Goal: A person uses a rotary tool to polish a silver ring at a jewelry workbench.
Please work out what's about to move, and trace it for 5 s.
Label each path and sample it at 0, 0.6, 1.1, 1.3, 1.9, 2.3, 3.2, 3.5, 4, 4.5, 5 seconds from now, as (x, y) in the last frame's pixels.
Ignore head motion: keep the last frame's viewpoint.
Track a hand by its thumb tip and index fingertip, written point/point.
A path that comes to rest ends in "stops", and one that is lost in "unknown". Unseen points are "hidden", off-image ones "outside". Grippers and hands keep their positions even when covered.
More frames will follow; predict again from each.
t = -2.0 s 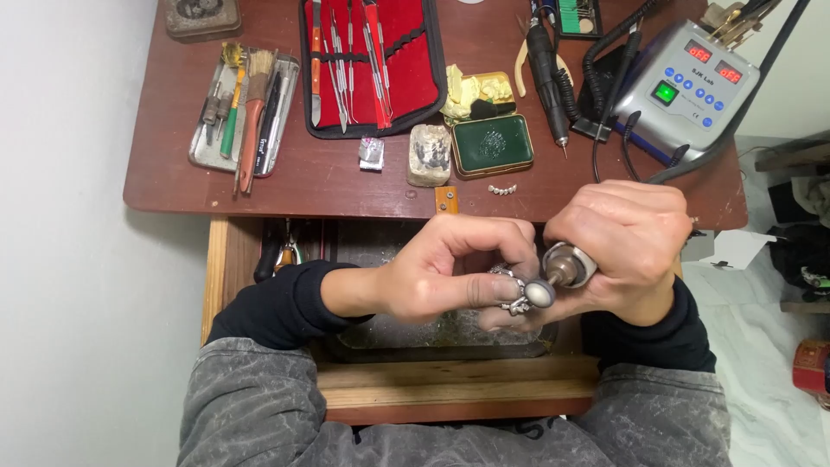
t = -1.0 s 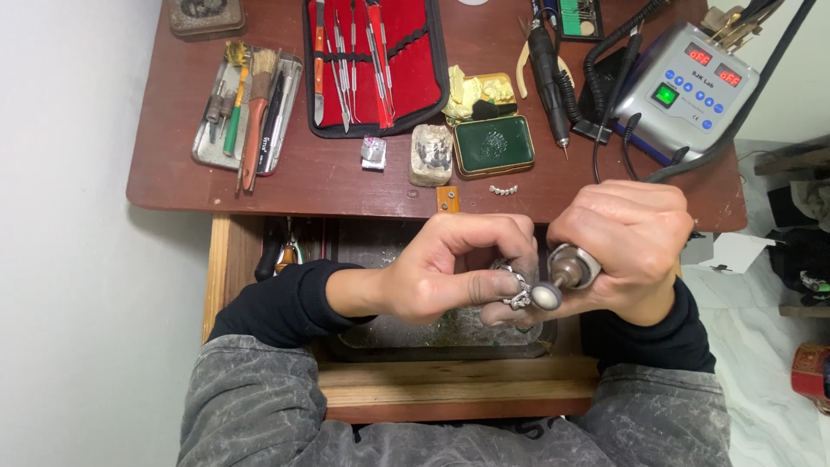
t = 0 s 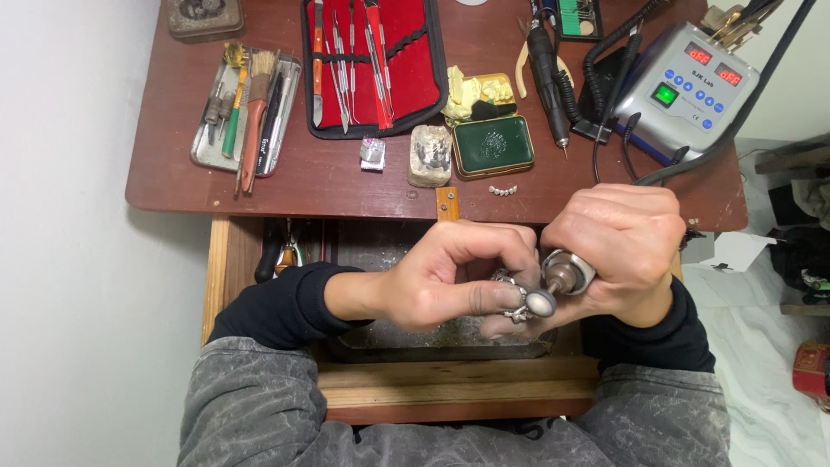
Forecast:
silver chain-link jewelry piece: (517, 298) (519, 302) (519, 302) (521, 305) (521, 306) (522, 307) (524, 313) stops
rotary handpiece with polishing wheel: (565, 272) (570, 276) (567, 271) (573, 275) (572, 281) (569, 275) (579, 275) (579, 284) stops
right hand: (509, 333)/(559, 252) (506, 331)/(562, 256) (508, 329)/(565, 255) (515, 329)/(565, 256) (522, 323)/(564, 258) (506, 328)/(562, 256) (512, 331)/(569, 256) (529, 335)/(566, 257) (534, 332)/(565, 262) (534, 333)/(565, 261) (537, 325)/(564, 261)

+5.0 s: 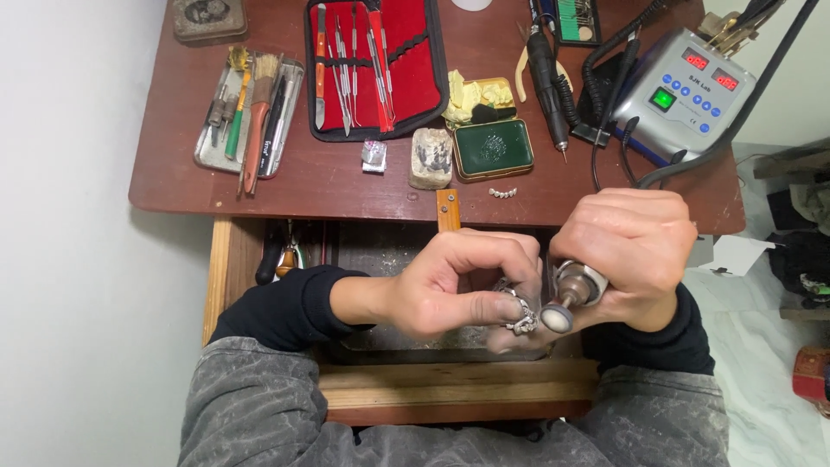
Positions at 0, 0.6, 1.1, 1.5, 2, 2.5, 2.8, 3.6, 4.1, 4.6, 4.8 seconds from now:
silver chain-link jewelry piece: (523, 314) (521, 320) (521, 317) (521, 315) (521, 320) (521, 319) (521, 318) (524, 320) (518, 290) (513, 280) (510, 277)
rotary handpiece with polishing wheel: (578, 284) (568, 287) (568, 286) (572, 289) (579, 291) (570, 291) (567, 287) (577, 290) (586, 276) (572, 265) (561, 267)
left hand: (514, 307)/(531, 306) (514, 314)/(529, 313) (517, 312)/(532, 311) (513, 307)/(533, 310) (512, 314)/(528, 313) (520, 314)/(533, 313) (519, 312)/(530, 311) (513, 315)/(535, 313) (509, 285)/(520, 283) (501, 271)/(512, 269) (501, 268)/(507, 267)
right hand: (536, 324)/(563, 262) (520, 336)/(565, 262) (516, 327)/(565, 266) (522, 326)/(566, 267) (541, 328)/(569, 261) (532, 338)/(564, 268) (515, 330)/(562, 267) (534, 335)/(564, 264) (546, 311)/(570, 254) (491, 310)/(563, 245) (498, 307)/(553, 243)

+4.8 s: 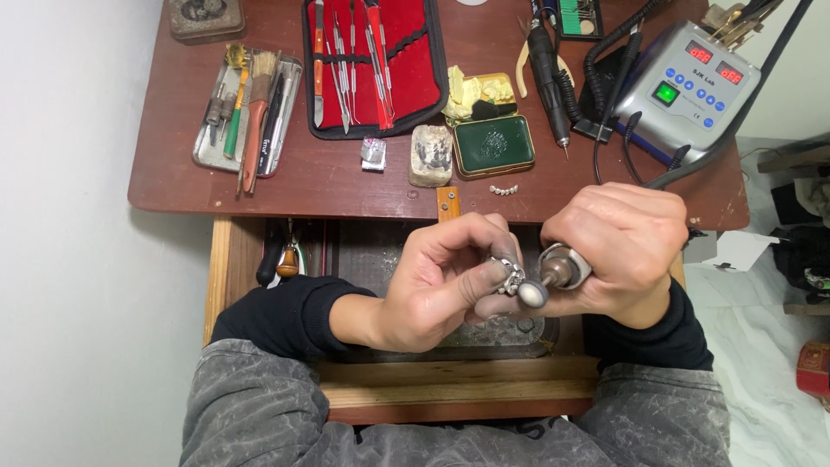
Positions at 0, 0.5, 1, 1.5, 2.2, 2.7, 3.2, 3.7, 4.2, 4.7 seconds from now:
silver chain-link jewelry piece: (511, 276) (514, 284) (524, 289) (518, 284) (513, 285) (515, 286) (514, 282) (513, 286) (516, 295) (516, 304)
rotary handpiece with polishing wheel: (563, 266) (568, 264) (601, 274) (583, 264) (566, 271) (570, 266) (575, 263) (568, 266) (583, 275) (571, 284)
left hand: (502, 268)/(507, 266) (505, 275)/(510, 276) (513, 285)/(531, 286) (508, 276)/(520, 277) (503, 278)/(520, 276) (505, 279)/(519, 281) (500, 276)/(516, 277) (502, 280)/(517, 281) (506, 292)/(523, 289) (510, 302)/(523, 301)
right hand: (499, 307)/(555, 242) (497, 309)/(558, 242) (549, 304)/(588, 251) (503, 312)/(572, 250) (501, 311)/(560, 250) (501, 310)/(565, 246) (501, 307)/(566, 244) (496, 317)/(560, 246) (515, 319)/(572, 250) (525, 323)/(562, 257)

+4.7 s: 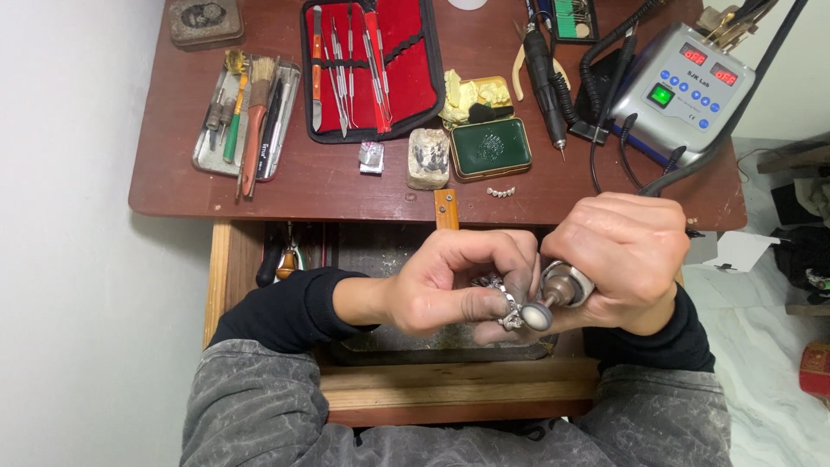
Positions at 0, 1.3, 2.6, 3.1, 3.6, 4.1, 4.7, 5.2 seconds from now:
silver chain-link jewelry piece: (508, 305) (508, 301) (511, 306) (509, 307) (510, 308) (517, 288) (540, 267) (539, 269)
rotary handpiece with polishing wheel: (564, 284) (567, 281) (576, 285) (579, 290) (568, 288) (594, 291) (619, 342) (621, 350)
left hand: (502, 302)/(516, 302) (498, 296)/(514, 293) (500, 300)/(516, 297) (497, 298)/(519, 295) (504, 304)/(517, 297) (508, 284)/(521, 270) (530, 265)/(536, 245) (518, 265)/(526, 251)
right hand: (518, 324)/(555, 258) (518, 314)/(560, 251) (533, 318)/(563, 253) (536, 323)/(565, 255) (523, 327)/(559, 259) (510, 320)/(571, 265) (536, 304)/(558, 256) (538, 294)/(569, 261)

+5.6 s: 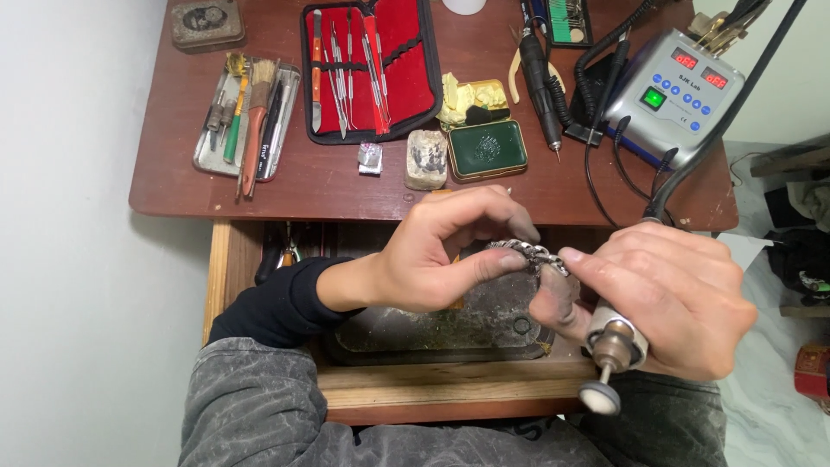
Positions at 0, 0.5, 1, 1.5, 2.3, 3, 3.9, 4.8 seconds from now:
silver chain-link jewelry piece: (529, 253) (508, 246) (406, 143) (410, 146) (435, 170) (508, 266) (497, 265) (495, 261)
rotary handpiece with polishing wheel: (615, 340) (577, 327) (495, 136) (492, 156) (490, 141) (574, 255) (554, 253) (554, 244)
left hand: (517, 260)/(528, 232) (501, 244)/(508, 231) (389, 124)/(400, 107) (398, 124)/(409, 115) (438, 154)/(453, 143) (498, 258)/(511, 255) (490, 257)/(500, 259) (490, 254)/(495, 256)
right hand: (541, 276)/(570, 256) (486, 286)/(530, 251) (484, 156)/(485, 123) (504, 177)/(496, 155) (490, 157)/(487, 144) (501, 290)/(569, 234) (503, 297)/(548, 231) (479, 293)/(548, 226)

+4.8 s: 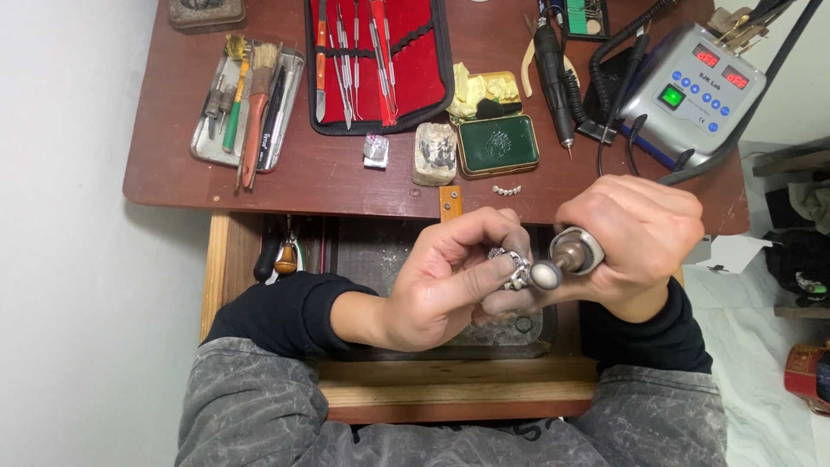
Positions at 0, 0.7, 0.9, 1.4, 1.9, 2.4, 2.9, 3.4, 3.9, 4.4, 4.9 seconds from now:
silver chain-link jewelry piece: (516, 269) (517, 273) (518, 273) (516, 270) (515, 267) (517, 269) (517, 268) (519, 273) (525, 295) stops
rotary handpiece with polishing wheel: (576, 250) (574, 260) (575, 255) (569, 259) (570, 255) (580, 251) (576, 251) (574, 256) (578, 266) stops
left hand: (511, 262)/(516, 263) (511, 268)/(521, 270) (510, 266)/(521, 267) (514, 264)/(516, 268) (510, 261)/(515, 262) (513, 263)/(519, 264) (508, 263)/(519, 263) (509, 272)/(528, 270) (522, 289)/(535, 290) (523, 291)/(538, 291) (524, 298)/(539, 295)
right hand: (495, 300)/(569, 231) (519, 305)/(565, 234) (516, 302)/(567, 233) (524, 301)/(562, 234) (516, 301)/(563, 232) (514, 297)/(570, 231) (501, 308)/(570, 232) (513, 310)/(567, 234) (524, 326)/(569, 241) (520, 329)/(571, 246) (522, 339)/(571, 246)

